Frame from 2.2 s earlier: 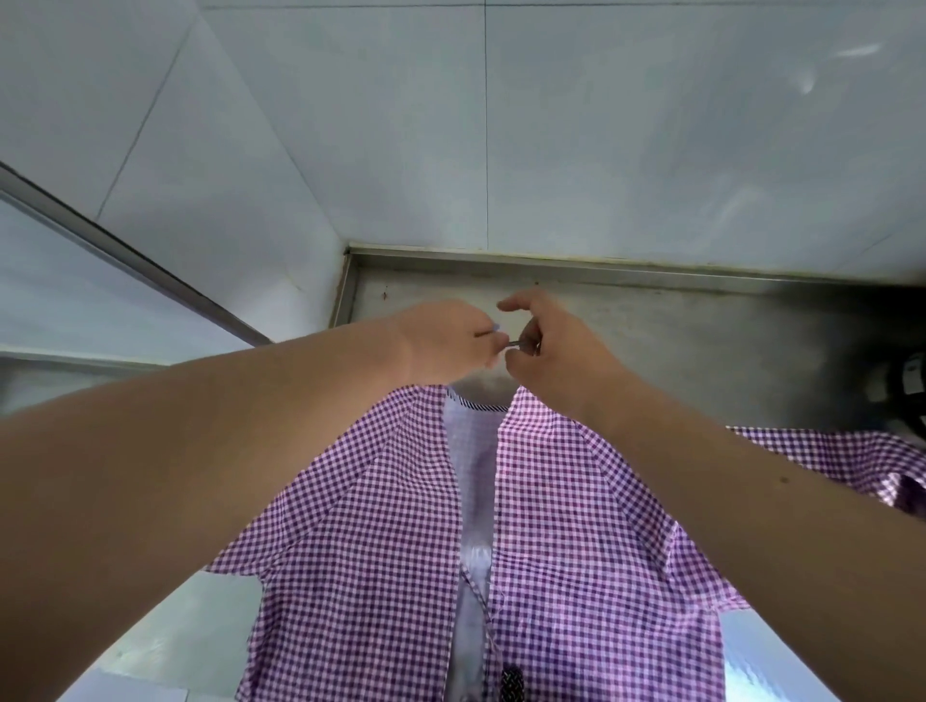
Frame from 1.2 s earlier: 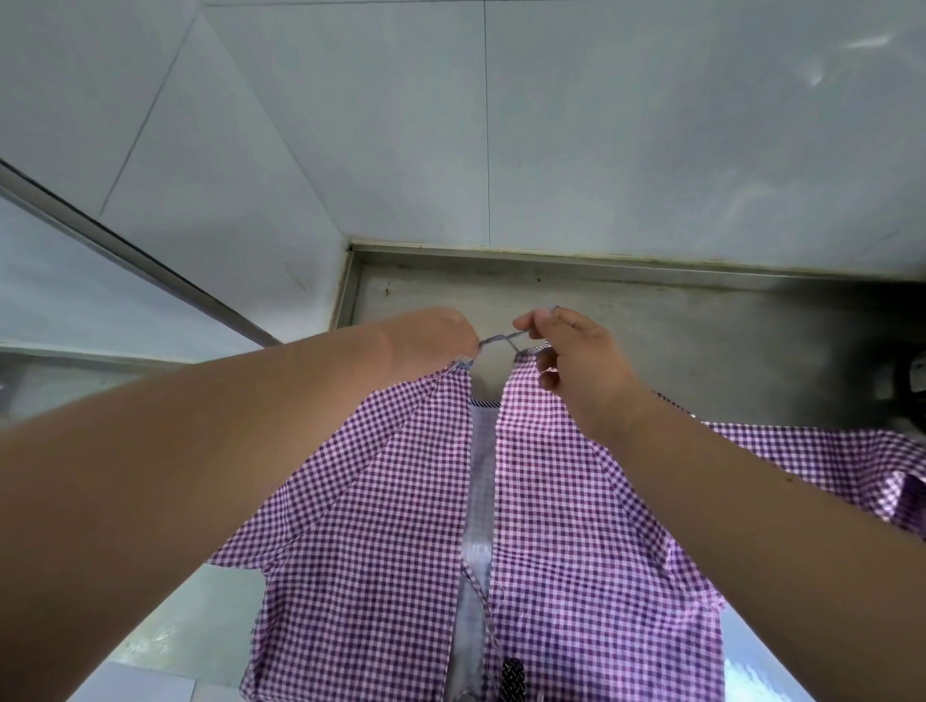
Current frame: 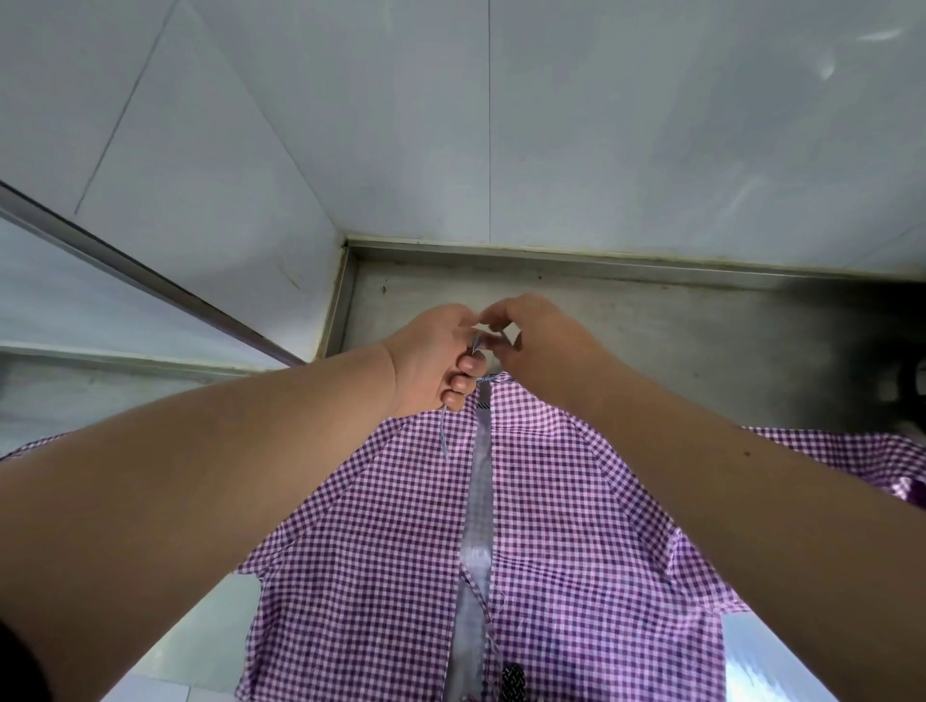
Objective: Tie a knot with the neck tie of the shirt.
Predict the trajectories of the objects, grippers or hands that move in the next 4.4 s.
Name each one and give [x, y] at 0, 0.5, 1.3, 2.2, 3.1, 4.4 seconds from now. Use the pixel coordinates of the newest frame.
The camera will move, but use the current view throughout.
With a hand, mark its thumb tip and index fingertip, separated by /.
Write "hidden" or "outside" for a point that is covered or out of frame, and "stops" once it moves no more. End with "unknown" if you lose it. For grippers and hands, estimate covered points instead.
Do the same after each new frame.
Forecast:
left hand: [473, 327]/[495, 358] [474, 342]/[473, 358] [482, 341]/[484, 353] [495, 358]/[495, 376] [432, 331]/[417, 351] [493, 347]/[490, 371]
right hand: [489, 339]/[475, 317] [476, 347]/[473, 354] [472, 379]/[484, 314] [519, 339]/[509, 342] [527, 369]/[531, 373] [484, 368]/[487, 362]

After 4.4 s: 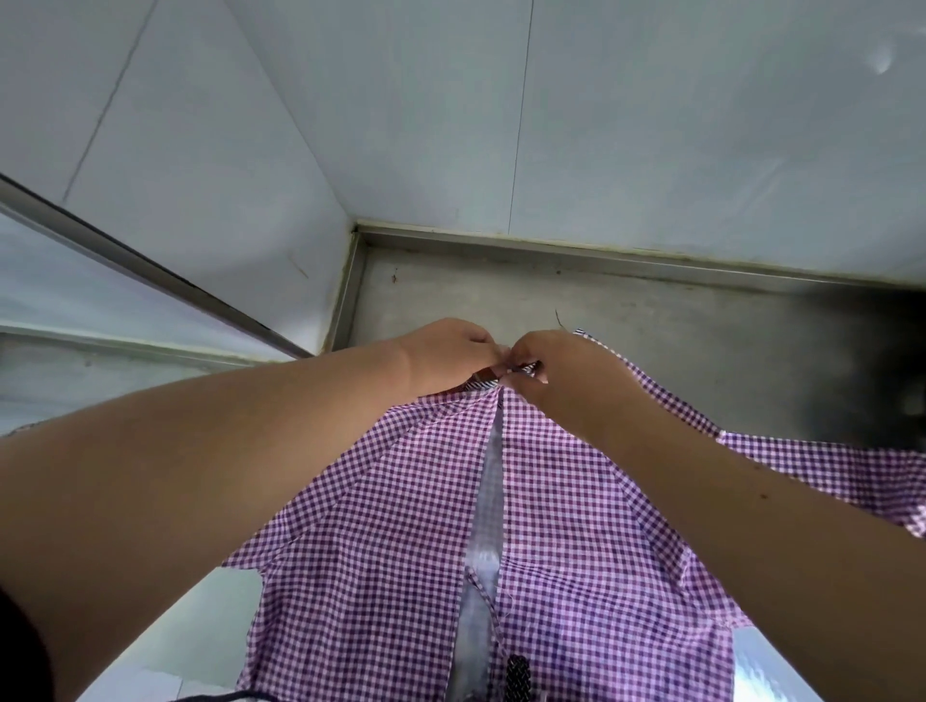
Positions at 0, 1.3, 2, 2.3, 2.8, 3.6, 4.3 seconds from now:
left hand: [511, 347]/[506, 372] [486, 335]/[507, 344] [481, 332]/[507, 336] [513, 337]/[520, 348] [479, 337]/[486, 353] [482, 328]/[475, 323] [483, 326]/[482, 345]
right hand: [501, 369]/[504, 362] [516, 371]/[524, 360] [536, 347]/[533, 367] [508, 306]/[515, 312] [487, 328]/[478, 323] [484, 324]/[485, 311] [486, 332]/[498, 322]

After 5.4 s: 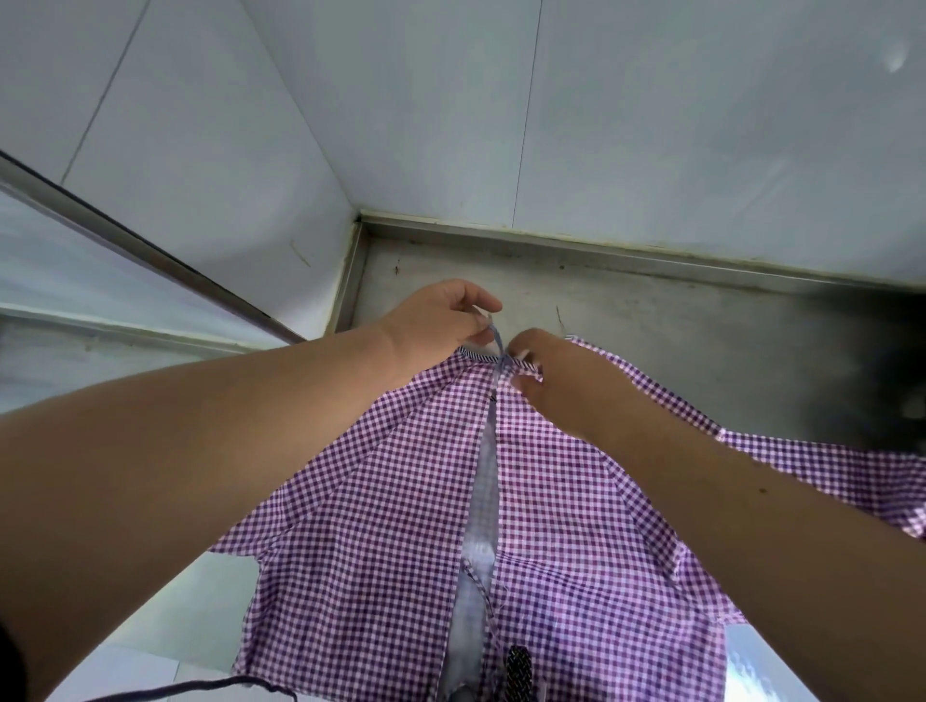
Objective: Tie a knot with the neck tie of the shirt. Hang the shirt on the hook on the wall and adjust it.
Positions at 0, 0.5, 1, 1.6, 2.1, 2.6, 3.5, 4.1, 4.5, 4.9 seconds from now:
purple checkered shirt: [486, 533] [472, 573] [411, 633] outside outside hidden hidden hidden hidden hidden
left hand: [480, 326]/[498, 312] [485, 417]/[482, 424] [418, 455]/[429, 458] [183, 649]/[198, 656] unknown
right hand: [511, 374]/[508, 346] [486, 428]/[483, 384] [404, 484]/[428, 505] outside unknown

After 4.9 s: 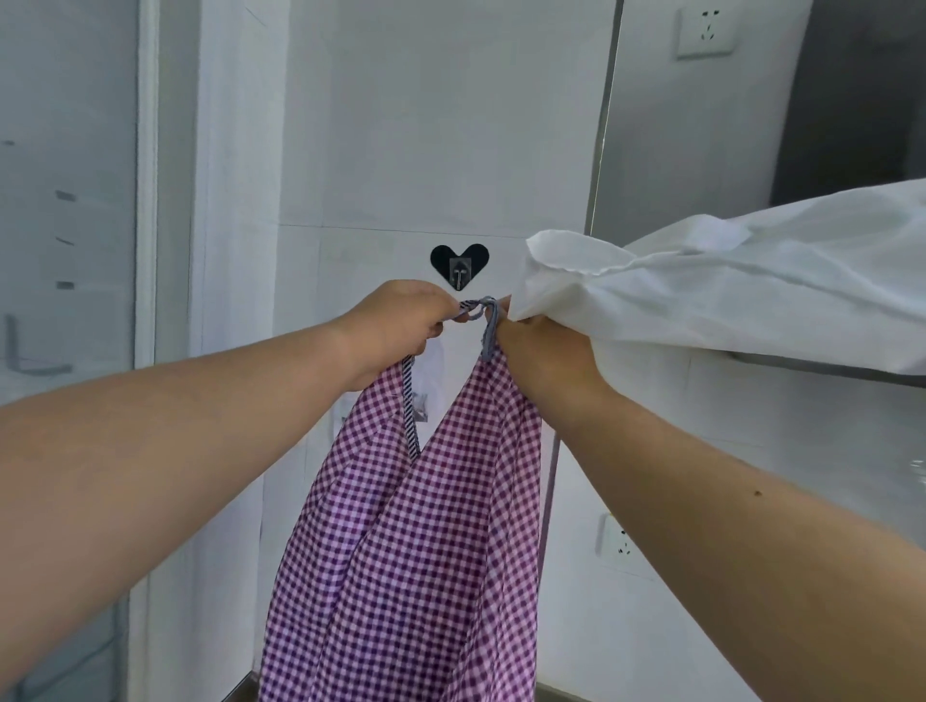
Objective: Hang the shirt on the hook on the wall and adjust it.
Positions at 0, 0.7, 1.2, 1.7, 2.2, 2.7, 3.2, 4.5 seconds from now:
purple checkered shirt: [409, 579] [416, 458] [429, 449] [426, 481] [431, 543] [456, 564] [466, 573] [453, 592]
left hand: [453, 304]/[466, 321] [427, 248]/[431, 252] [439, 274]/[442, 276] [446, 312]/[440, 313] [417, 476]/[427, 445] [410, 541]/[407, 525] [427, 523]/[414, 517] [363, 538]/[345, 539]
right hand: [502, 319]/[510, 344] [463, 248]/[465, 256] [468, 277]/[475, 279] [464, 351]/[478, 336] [490, 520]/[493, 528] [498, 573]/[505, 573] outside/[518, 669] [574, 680]/[592, 686]

